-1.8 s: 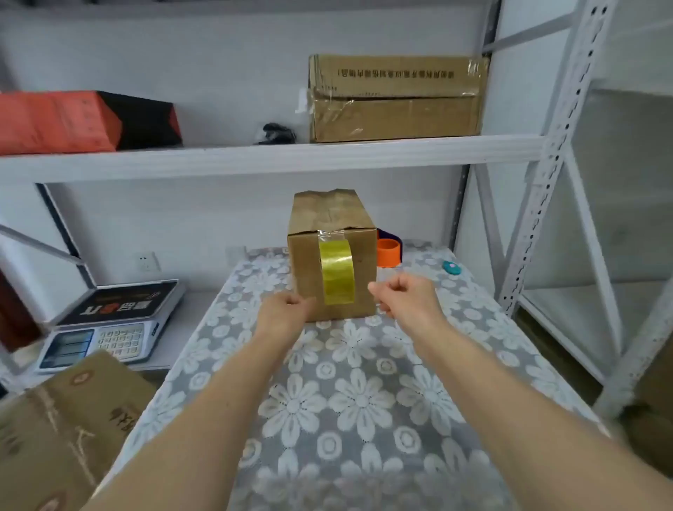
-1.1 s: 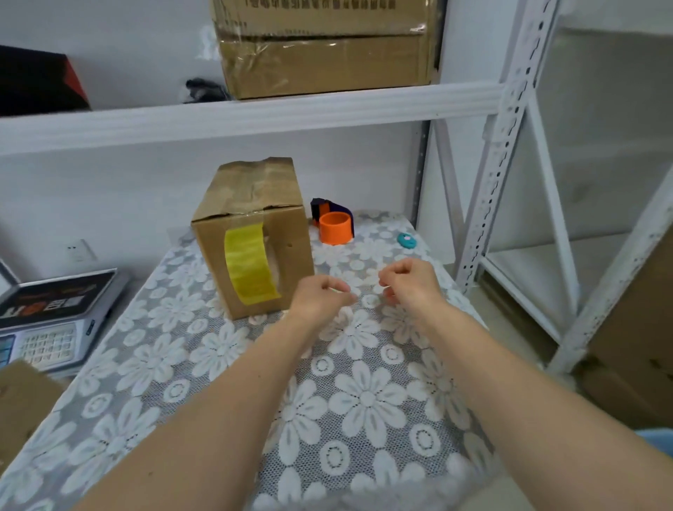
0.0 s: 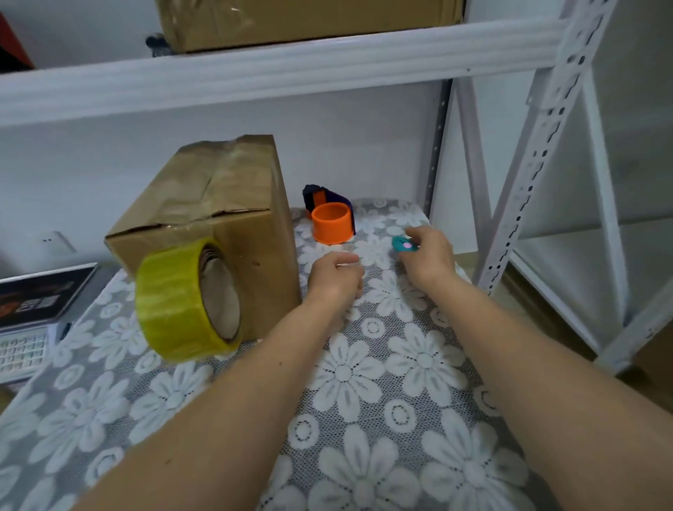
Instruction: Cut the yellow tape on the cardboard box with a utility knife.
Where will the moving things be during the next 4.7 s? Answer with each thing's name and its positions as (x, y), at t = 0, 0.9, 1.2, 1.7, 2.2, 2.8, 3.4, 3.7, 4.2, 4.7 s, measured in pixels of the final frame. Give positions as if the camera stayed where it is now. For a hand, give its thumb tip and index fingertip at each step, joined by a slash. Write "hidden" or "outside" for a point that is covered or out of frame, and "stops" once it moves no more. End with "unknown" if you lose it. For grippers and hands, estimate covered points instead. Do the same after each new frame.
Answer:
yellow tape roll: (188, 300) (188, 300) (188, 300) (188, 300) (193, 306) (200, 300) (196, 315) (201, 309) (206, 305) (203, 315)
small teal utility knife: (404, 244) (282, 395) (260, 398) (260, 332) (202, 209) (198, 215) (192, 213) (194, 217) (177, 224) (156, 233)
left hand: (359, 272)/(359, 259) (274, 389)/(284, 369) (240, 391)/(255, 376) (126, 292)/(163, 297) (182, 276)/(189, 276) (188, 271)/(221, 262) (191, 271)/(194, 286) (188, 267)/(197, 275) (193, 266)/(198, 269) (196, 261)/(194, 263)
right hand: (406, 251)/(409, 229) (281, 395)/(274, 370) (260, 398)/(258, 379) (260, 324)/(258, 307) (183, 202)/(203, 205) (180, 206)/(196, 210) (174, 210)/(189, 212) (175, 214)/(186, 212) (160, 228)/(173, 227) (139, 235)/(156, 234)

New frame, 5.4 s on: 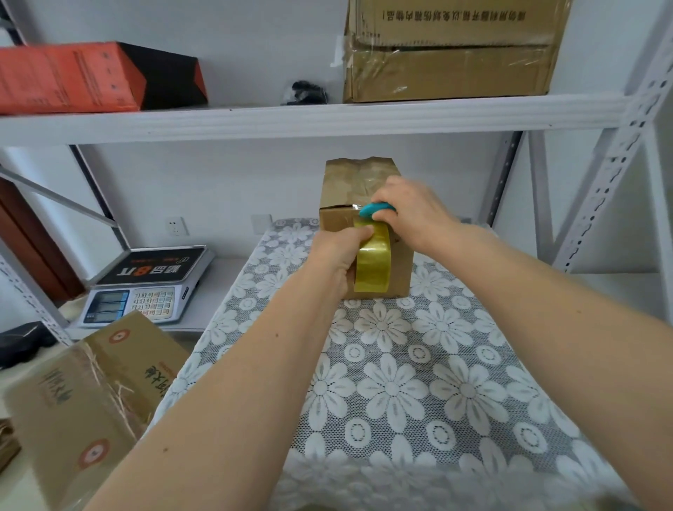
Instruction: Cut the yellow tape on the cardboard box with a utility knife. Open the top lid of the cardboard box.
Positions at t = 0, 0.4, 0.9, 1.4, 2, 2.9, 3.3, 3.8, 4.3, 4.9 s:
yellow tape roll: (372, 257) (372, 259) (372, 260) (373, 261) (372, 258) (381, 288) (367, 324) stops
small teal utility knife: (376, 211) (375, 212) (367, 214) (364, 213) (382, 214) (392, 246) (403, 296) (408, 319) stops
left hand: (376, 229)/(363, 232) (370, 228)/(359, 231) (370, 229)/(359, 233) (371, 230)/(357, 234) (370, 229)/(356, 235) (373, 291)/(375, 291) (355, 333)/(370, 331) (341, 274)/(360, 270) (330, 244)/(339, 188) (328, 247)/(341, 193)
right hand: (372, 207)/(370, 204) (369, 208)/(371, 204) (365, 209)/(372, 209) (360, 206)/(370, 207) (381, 205)/(389, 205) (392, 246)/(393, 240) (400, 299)/(404, 291) (409, 279)/(416, 281) (366, 196)/(372, 182) (356, 202)/(375, 187)

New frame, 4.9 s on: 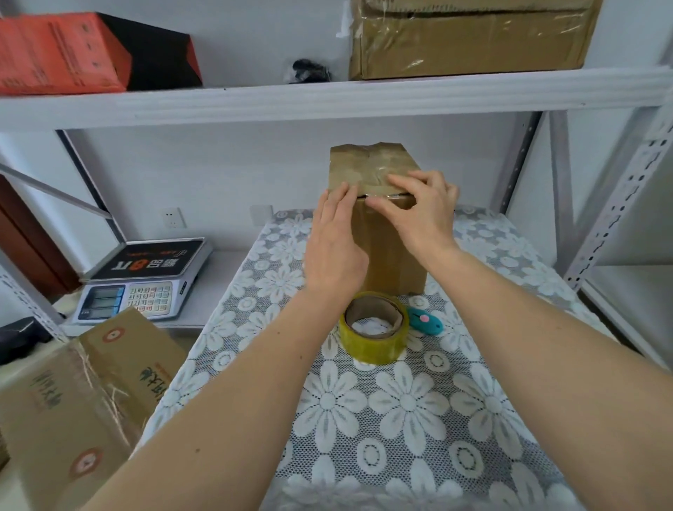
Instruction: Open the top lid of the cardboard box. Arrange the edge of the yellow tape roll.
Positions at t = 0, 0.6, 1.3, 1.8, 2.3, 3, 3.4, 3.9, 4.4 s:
yellow tape roll: (373, 328) (373, 328) (373, 328) (373, 328) (373, 328) (373, 328) (373, 328) (387, 308) (443, 329)
left hand: (335, 243)/(350, 182) (336, 242)/(350, 182) (342, 244)/(351, 185) (340, 243)/(352, 185) (387, 212)/(360, 192) (359, 208)/(357, 187) (345, 249)/(346, 242) (408, 334)/(386, 334) (461, 373)/(448, 367)
right hand: (367, 193)/(388, 175) (376, 193)/(389, 176) (383, 198)/(392, 178) (391, 213)/(395, 179) (389, 201)/(395, 179) (401, 207)/(396, 179) (452, 230)/(452, 205) (434, 288)/(433, 295) (449, 301)/(423, 307)

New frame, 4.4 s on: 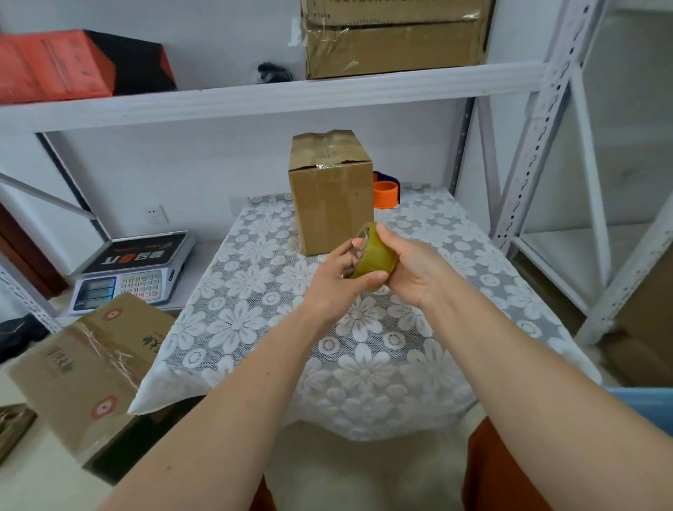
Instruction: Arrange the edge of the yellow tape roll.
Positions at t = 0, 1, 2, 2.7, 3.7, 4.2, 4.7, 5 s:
yellow tape roll: (374, 254) (369, 258) (357, 264) (354, 264) (356, 268) stops
left hand: (385, 278)/(377, 277) (366, 266)/(354, 253) (352, 265)/(347, 280) (359, 287)/(357, 275) (349, 264)/(352, 274) (353, 264)/(365, 280) (346, 258)/(357, 276) (342, 256)/(352, 274)
right hand: (372, 228)/(358, 237) (373, 261)/(360, 248) (360, 267)/(353, 267) (363, 269)/(360, 268) (357, 282)/(363, 278) (350, 286)/(373, 288) (363, 288)/(361, 274) (365, 280)/(356, 266)

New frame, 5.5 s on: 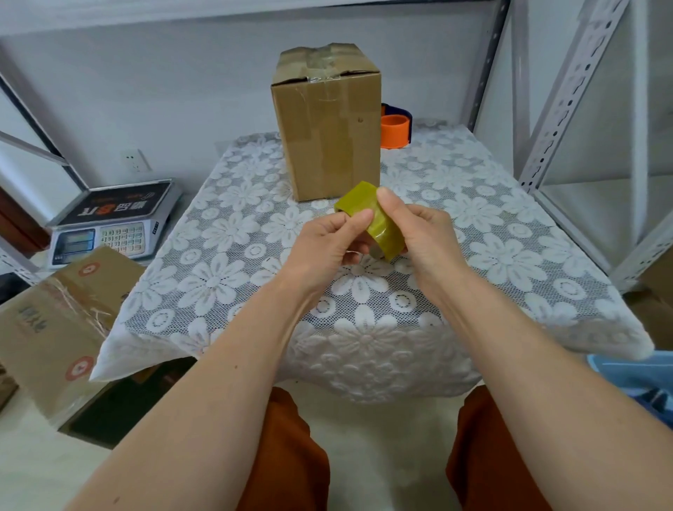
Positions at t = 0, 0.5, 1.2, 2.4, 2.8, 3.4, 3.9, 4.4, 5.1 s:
yellow tape roll: (371, 219) (363, 212) (353, 214) (379, 217) (369, 216) (373, 217) (375, 208) (373, 217) (363, 217)
left hand: (371, 214)/(369, 236) (383, 235)/(370, 234) (347, 197)/(346, 209) (372, 210)/(369, 221) (359, 203)/(363, 213) (364, 204)/(372, 212) (375, 225)/(376, 221) (364, 207)/(370, 214) (342, 201)/(349, 207)
right hand: (376, 186)/(376, 224) (369, 195)/(377, 231) (356, 211)/(359, 235) (379, 192)/(373, 221) (362, 206)/(368, 232) (367, 199)/(378, 237) (376, 191)/(388, 223) (375, 201)/(369, 223) (350, 233)/(352, 219)

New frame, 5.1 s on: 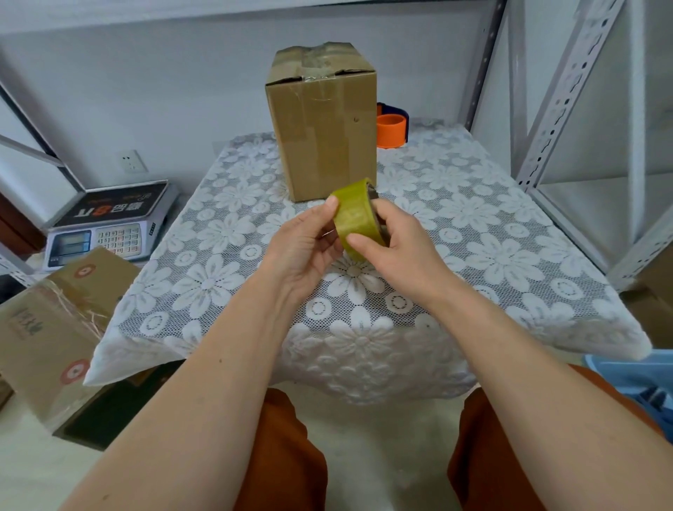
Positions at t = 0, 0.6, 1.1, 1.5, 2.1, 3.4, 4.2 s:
yellow tape roll: (359, 217) (365, 215) (365, 214) (369, 210) (377, 207) (386, 201) (379, 198)
left hand: (337, 202)/(344, 208) (377, 222)/(355, 188) (345, 192)/(355, 193) (363, 200)/(362, 199) (390, 239)/(355, 176) (367, 234)/(373, 217) (365, 214)/(368, 211)
right hand: (345, 233)/(347, 219) (380, 193)/(364, 218) (377, 193)/(380, 225) (376, 189)/(365, 220) (379, 196)/(368, 213) (372, 202)/(378, 207) (385, 190)/(369, 203)

